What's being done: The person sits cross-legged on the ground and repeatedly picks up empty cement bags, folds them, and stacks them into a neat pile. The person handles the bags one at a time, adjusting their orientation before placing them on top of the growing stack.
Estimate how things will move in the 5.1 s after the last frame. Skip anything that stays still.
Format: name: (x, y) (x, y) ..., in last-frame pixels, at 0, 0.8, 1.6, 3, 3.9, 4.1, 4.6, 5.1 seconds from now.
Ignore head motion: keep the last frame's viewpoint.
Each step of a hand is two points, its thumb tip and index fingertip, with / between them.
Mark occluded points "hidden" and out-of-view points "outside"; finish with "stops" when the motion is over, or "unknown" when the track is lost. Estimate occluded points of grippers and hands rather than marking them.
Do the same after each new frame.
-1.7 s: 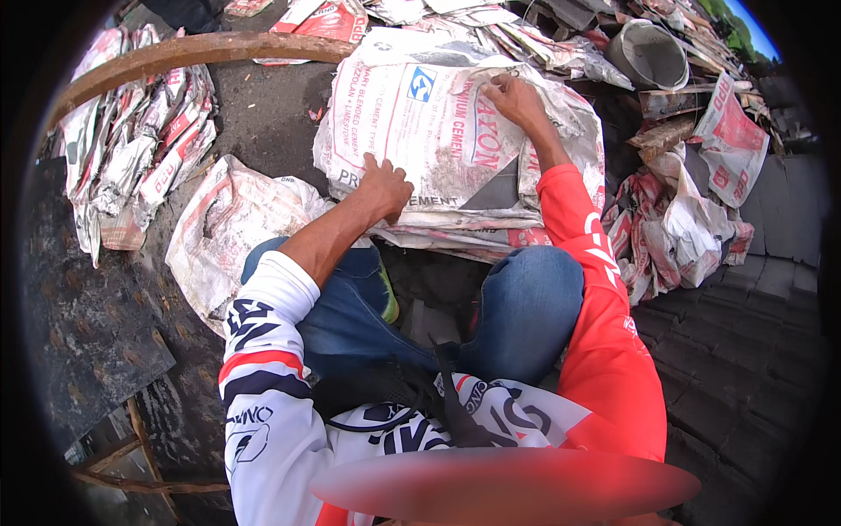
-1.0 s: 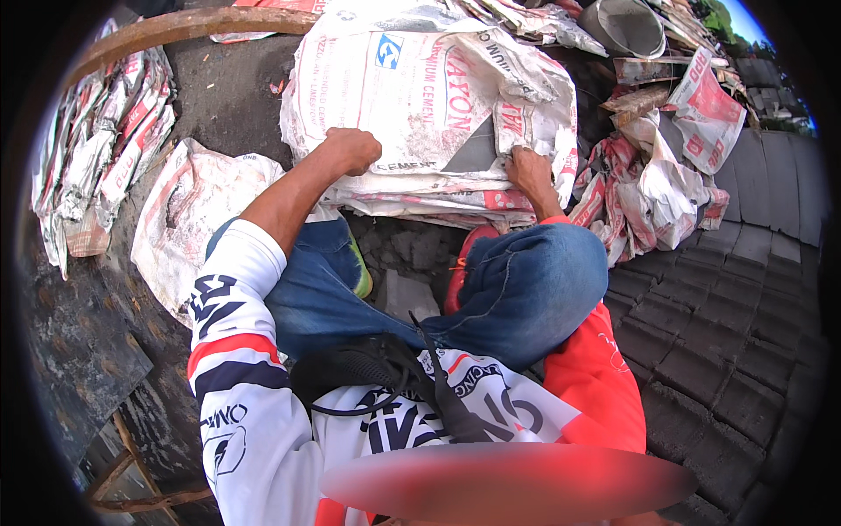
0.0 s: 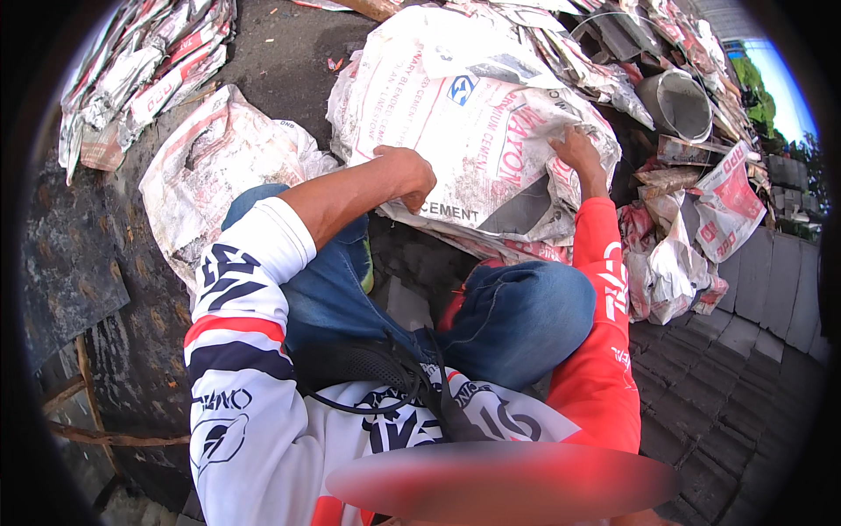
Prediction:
white Mayon Premium cement bag: (470, 131) (469, 123) (488, 127) (488, 127) (481, 123) (475, 124) stops
left hand: (407, 212)/(407, 193) (419, 231)/(420, 211) (451, 165)/(415, 150) (498, 135)/(486, 111) (413, 40)/outside (387, 46)/(346, 11) (400, 83)/(378, 58) (390, 68)/(360, 43)
right hand: (549, 138)/(563, 127) (450, 67)/(455, 45) (612, 92)/(616, 93) (656, 233)/(653, 237) (665, 233)/(661, 236) (668, 230)/(663, 233) stops

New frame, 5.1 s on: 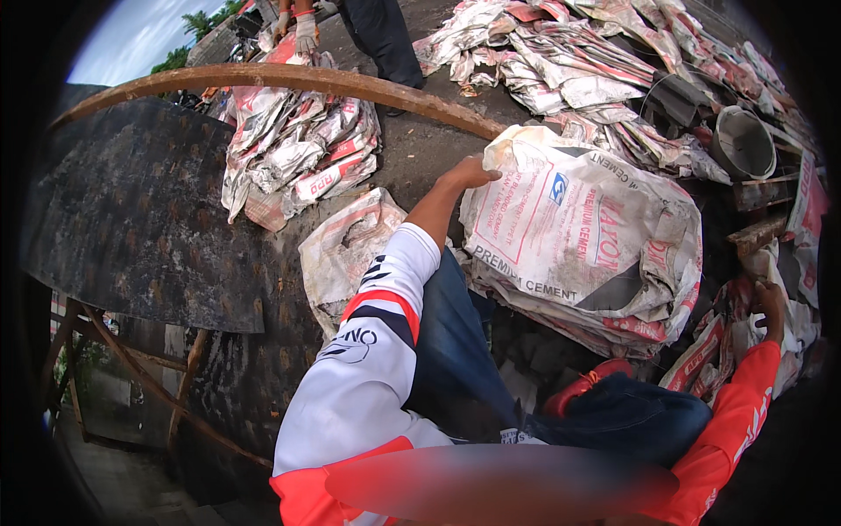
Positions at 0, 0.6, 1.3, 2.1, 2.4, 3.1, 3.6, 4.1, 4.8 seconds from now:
left hand: (501, 178)/(478, 159) (502, 184)/(484, 173) stops

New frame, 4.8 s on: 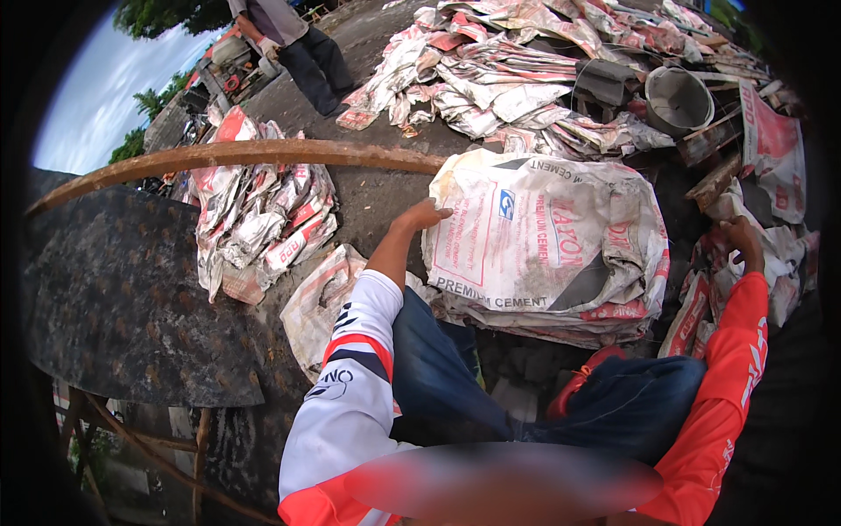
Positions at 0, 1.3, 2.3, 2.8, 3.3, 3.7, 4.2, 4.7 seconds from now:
left hand: (452, 212)/(430, 201) (442, 219)/(431, 214) (441, 222)/(432, 219) stops

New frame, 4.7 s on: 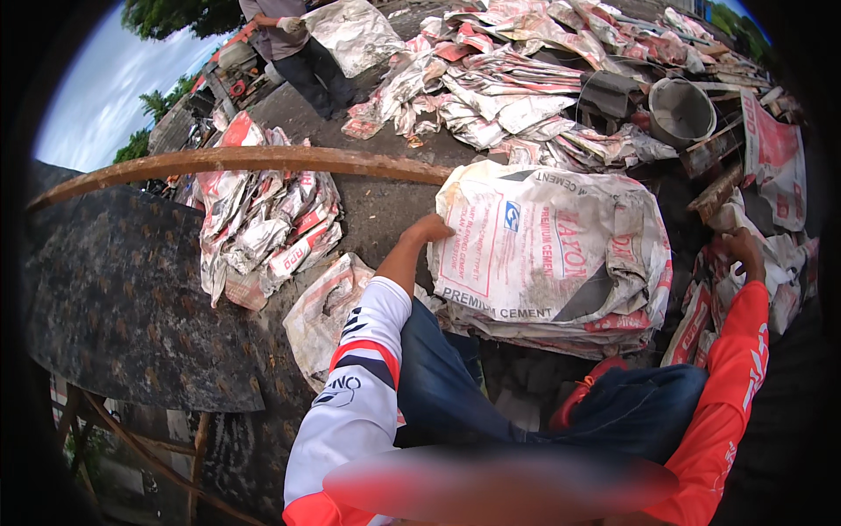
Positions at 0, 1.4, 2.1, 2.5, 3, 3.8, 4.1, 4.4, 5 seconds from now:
dirty faded white APO cement bag: (327, 313) (327, 313) (355, 335) (315, 321) (259, 273) (382, 136) (428, 64) (549, 210) (538, 232)
left hand: (452, 234)/(442, 230) (369, 279)/(360, 280) (342, 400)/(344, 407) (228, 316)/(224, 315) (191, 171)/(192, 158) (221, 34)/(226, 26) unknown
right hand: (726, 235)/(727, 237) (742, 237)/(744, 240) (728, 213)/(731, 217) (726, 224)/(728, 228) (702, 166)/(704, 169) (538, 124)/(534, 108) (707, 63)/(681, 32) (655, 292)/(643, 271) (638, 322)/(627, 305)

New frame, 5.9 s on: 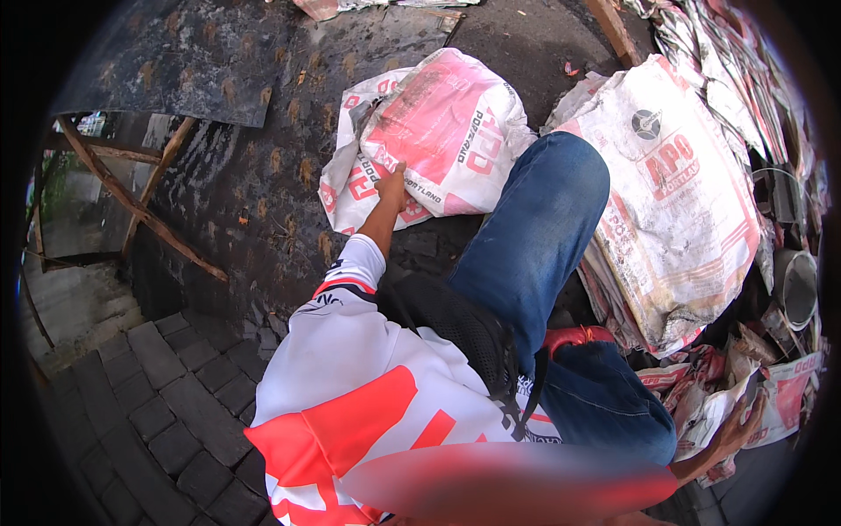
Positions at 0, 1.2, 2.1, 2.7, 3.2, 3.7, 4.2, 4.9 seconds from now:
pink and white Portland cement bag: (444, 131) hidden (708, 227) (728, 207) (692, 229) (673, 214) (653, 205) (663, 201)

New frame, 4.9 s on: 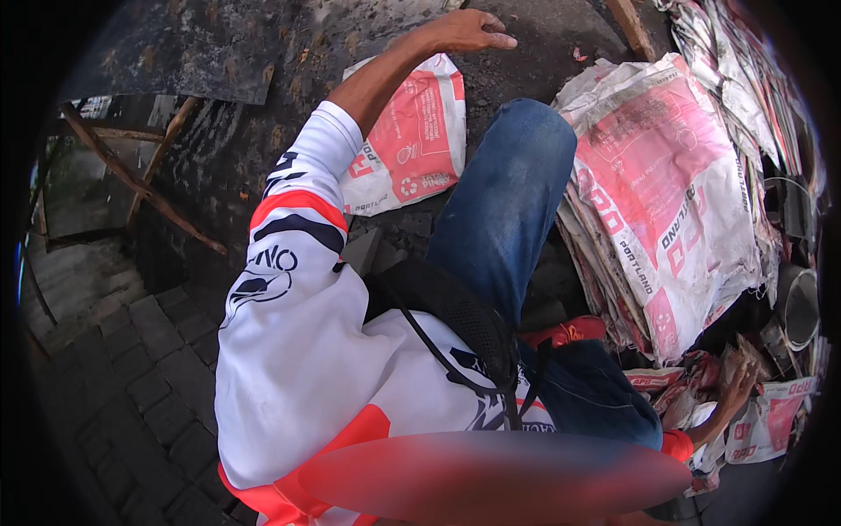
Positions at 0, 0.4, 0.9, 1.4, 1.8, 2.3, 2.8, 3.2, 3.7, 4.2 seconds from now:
red and white APO Portland cement bag: (405, 138) (396, 122) (392, 89) outside (707, 79) (689, 198) (724, 218) (671, 204) stops
left hand: (512, 52)/(497, 33) (429, 191)/(416, 158) (358, 83)/(357, 81) unknown
right hand: (737, 362)/(756, 350) (771, 362)/(780, 350) (698, 312)/(715, 291) (704, 306)/(723, 285) (752, 327)/(747, 314) (691, 319)/(679, 322) (741, 367)/(736, 359) (669, 345)/(664, 346) (763, 384)/(755, 388) (739, 399)/(739, 403)

